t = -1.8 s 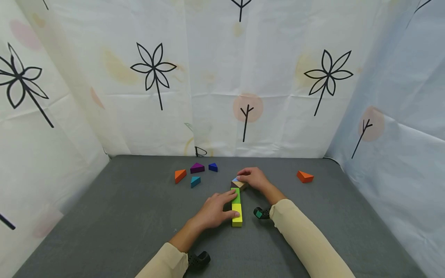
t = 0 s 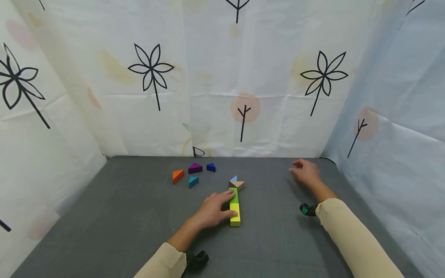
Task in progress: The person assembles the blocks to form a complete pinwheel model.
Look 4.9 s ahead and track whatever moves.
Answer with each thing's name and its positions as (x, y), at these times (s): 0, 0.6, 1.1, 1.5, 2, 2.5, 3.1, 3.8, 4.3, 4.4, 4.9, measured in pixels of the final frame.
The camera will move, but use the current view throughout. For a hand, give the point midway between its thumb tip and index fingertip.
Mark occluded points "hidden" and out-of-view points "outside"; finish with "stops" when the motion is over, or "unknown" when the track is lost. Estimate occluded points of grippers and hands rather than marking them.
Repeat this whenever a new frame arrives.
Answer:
orange triangular block: hidden (300, 175) (300, 174) (296, 170) (287, 165) (275, 161) (262, 160) (245, 166) (241, 170) stops
right hand: (292, 167) (299, 175) (299, 175) (295, 171) (286, 168) (275, 163) (261, 162) (244, 168) stops

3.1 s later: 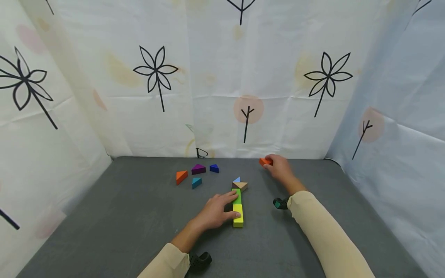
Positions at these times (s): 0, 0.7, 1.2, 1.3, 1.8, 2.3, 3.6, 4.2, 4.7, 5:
orange triangular block: (265, 161) (248, 167) (244, 171) (244, 171) (243, 172) (240, 173) (235, 175) stops
right hand: (264, 163) (247, 169) (243, 171) (244, 169) (245, 170) (242, 170) (238, 172) stops

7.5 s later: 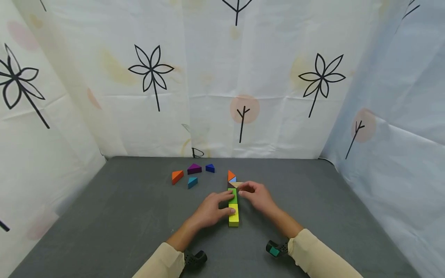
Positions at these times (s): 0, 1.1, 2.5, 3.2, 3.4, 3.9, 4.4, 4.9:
dark blue triangular block: (210, 168) (210, 168) (211, 167) (213, 167) (213, 168) (219, 176) (222, 179) (225, 179)
left hand: (235, 204) (222, 188) (213, 167) (212, 167) (212, 168) (218, 176) stops
right hand: (238, 191) (232, 204) stops

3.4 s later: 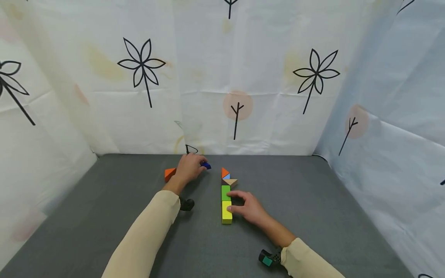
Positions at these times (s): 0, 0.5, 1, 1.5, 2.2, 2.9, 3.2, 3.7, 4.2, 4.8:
dark blue triangular block: (207, 165) (213, 173) (216, 177) stops
left hand: (205, 166) (212, 174) (215, 177) (215, 176) (216, 175) (206, 165) (198, 162) (189, 163) stops

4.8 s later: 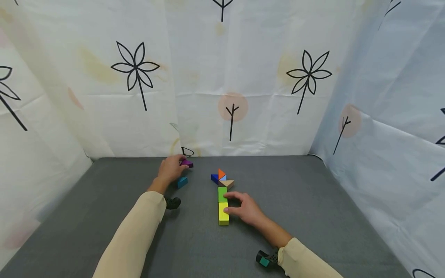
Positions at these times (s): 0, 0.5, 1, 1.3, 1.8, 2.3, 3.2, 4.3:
purple triangular block: (187, 164) (189, 160) (195, 161) (199, 164) (206, 172) (208, 179) (212, 180) (211, 179)
left hand: (186, 163) (187, 160) (194, 160) (199, 163) (206, 171) (208, 178) (211, 178) (211, 176)

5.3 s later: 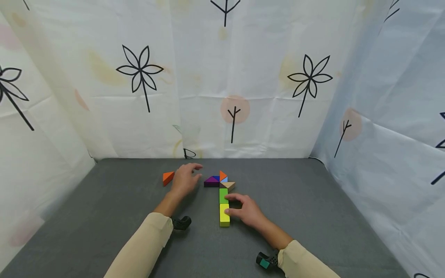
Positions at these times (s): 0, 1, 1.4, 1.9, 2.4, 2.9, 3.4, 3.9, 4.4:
teal triangular block: hidden (183, 177) (183, 178) (186, 179) (194, 181) (201, 186) (208, 189) stops
left hand: (201, 172) (186, 178) (185, 180) (188, 180) (196, 182) (204, 187) (211, 191) (208, 190) (207, 191)

